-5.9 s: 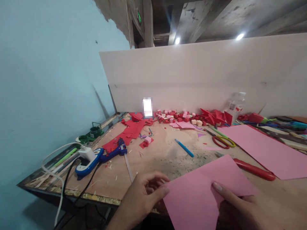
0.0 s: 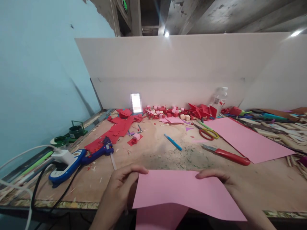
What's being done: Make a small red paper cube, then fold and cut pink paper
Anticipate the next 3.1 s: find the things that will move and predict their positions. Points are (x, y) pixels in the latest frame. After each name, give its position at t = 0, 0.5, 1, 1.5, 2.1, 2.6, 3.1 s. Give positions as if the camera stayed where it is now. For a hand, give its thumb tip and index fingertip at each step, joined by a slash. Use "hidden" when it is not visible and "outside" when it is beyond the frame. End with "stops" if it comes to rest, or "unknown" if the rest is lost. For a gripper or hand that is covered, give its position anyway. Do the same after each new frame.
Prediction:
pink paper sheet with a diagonal cut edge: (180, 195) (186, 208) (185, 221) (167, 208) (163, 195) (159, 190) (159, 181)
red utility knife: (228, 155) (228, 155) (228, 155) (228, 155) (224, 150) (222, 147) (183, 165)
left hand: (142, 171)/(145, 176) (151, 177)/(152, 182) (161, 194)/(169, 208) (150, 176)/(150, 189) (152, 195)/(157, 169) (148, 160)/(149, 168) (151, 181)/(150, 172)
right hand: (210, 179)/(201, 179) (213, 199)/(204, 194) (196, 212)/(184, 196) (203, 195)/(214, 222) (209, 162)/(200, 153) (220, 151)/(215, 148) (183, 163)/(175, 167)

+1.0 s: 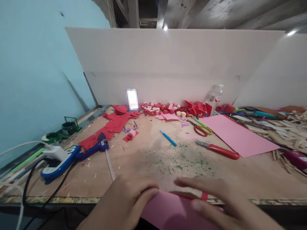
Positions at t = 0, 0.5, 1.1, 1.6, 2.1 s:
pink paper sheet with a diagonal cut edge: (175, 211) (159, 200) (157, 188) (153, 184) (153, 176)
red utility knife: (220, 150) (220, 150) (216, 145) (215, 143) (176, 160)
left hand: (154, 187)/(161, 200) (143, 170)/(143, 183) (146, 189)/(152, 164) (142, 156)/(144, 163) (146, 176)/(145, 167)
right hand: (186, 203)/(176, 189) (193, 187)/(202, 212) (201, 157)/(193, 149) (212, 146)/(208, 144) (177, 158)/(169, 162)

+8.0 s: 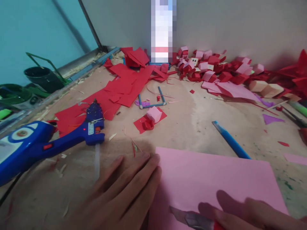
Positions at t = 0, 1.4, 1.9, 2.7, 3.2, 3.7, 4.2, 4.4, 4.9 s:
pink paper sheet with a diagonal cut edge: (211, 185) (217, 224) outside hidden hidden outside outside outside outside
left hand: (143, 199)/(165, 171) outside/(163, 174) unknown

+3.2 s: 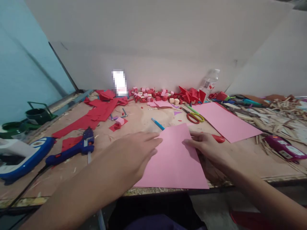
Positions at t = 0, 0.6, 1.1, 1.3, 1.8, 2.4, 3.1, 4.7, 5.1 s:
pink paper sheet with a diagonal cut edge: (170, 161) (175, 164) (169, 167) (168, 165) (167, 166) (166, 166) (161, 156) (162, 158) (209, 202)
left hand: (151, 152)/(162, 144) (169, 156)/(168, 139) (167, 151)/(165, 134) (164, 146)/(163, 131) (163, 147)/(164, 132) (164, 147)/(164, 132) (159, 123)/(159, 118) unknown
right hand: (181, 142)/(178, 138) (188, 146)/(184, 146) (182, 135)/(178, 134) (180, 132)/(177, 132) (179, 131)/(175, 130) (179, 130)/(175, 127) (181, 115)/(177, 104) (224, 133)/(221, 131) (227, 190)/(220, 188)

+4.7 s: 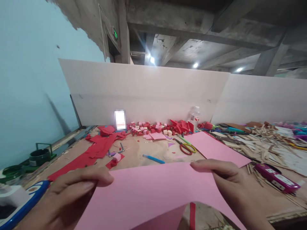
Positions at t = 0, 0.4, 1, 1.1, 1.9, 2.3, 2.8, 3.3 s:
pink paper sheet with a diagonal cut edge: (153, 195) (181, 228) outside outside outside outside outside outside
right hand: (195, 168)/(196, 167) (196, 218)/(186, 214) (185, 208)/(184, 208) (183, 208)/(183, 210) (177, 206)/(174, 217) (178, 208)/(177, 216) (177, 207)/(177, 221) (173, 221)/outside

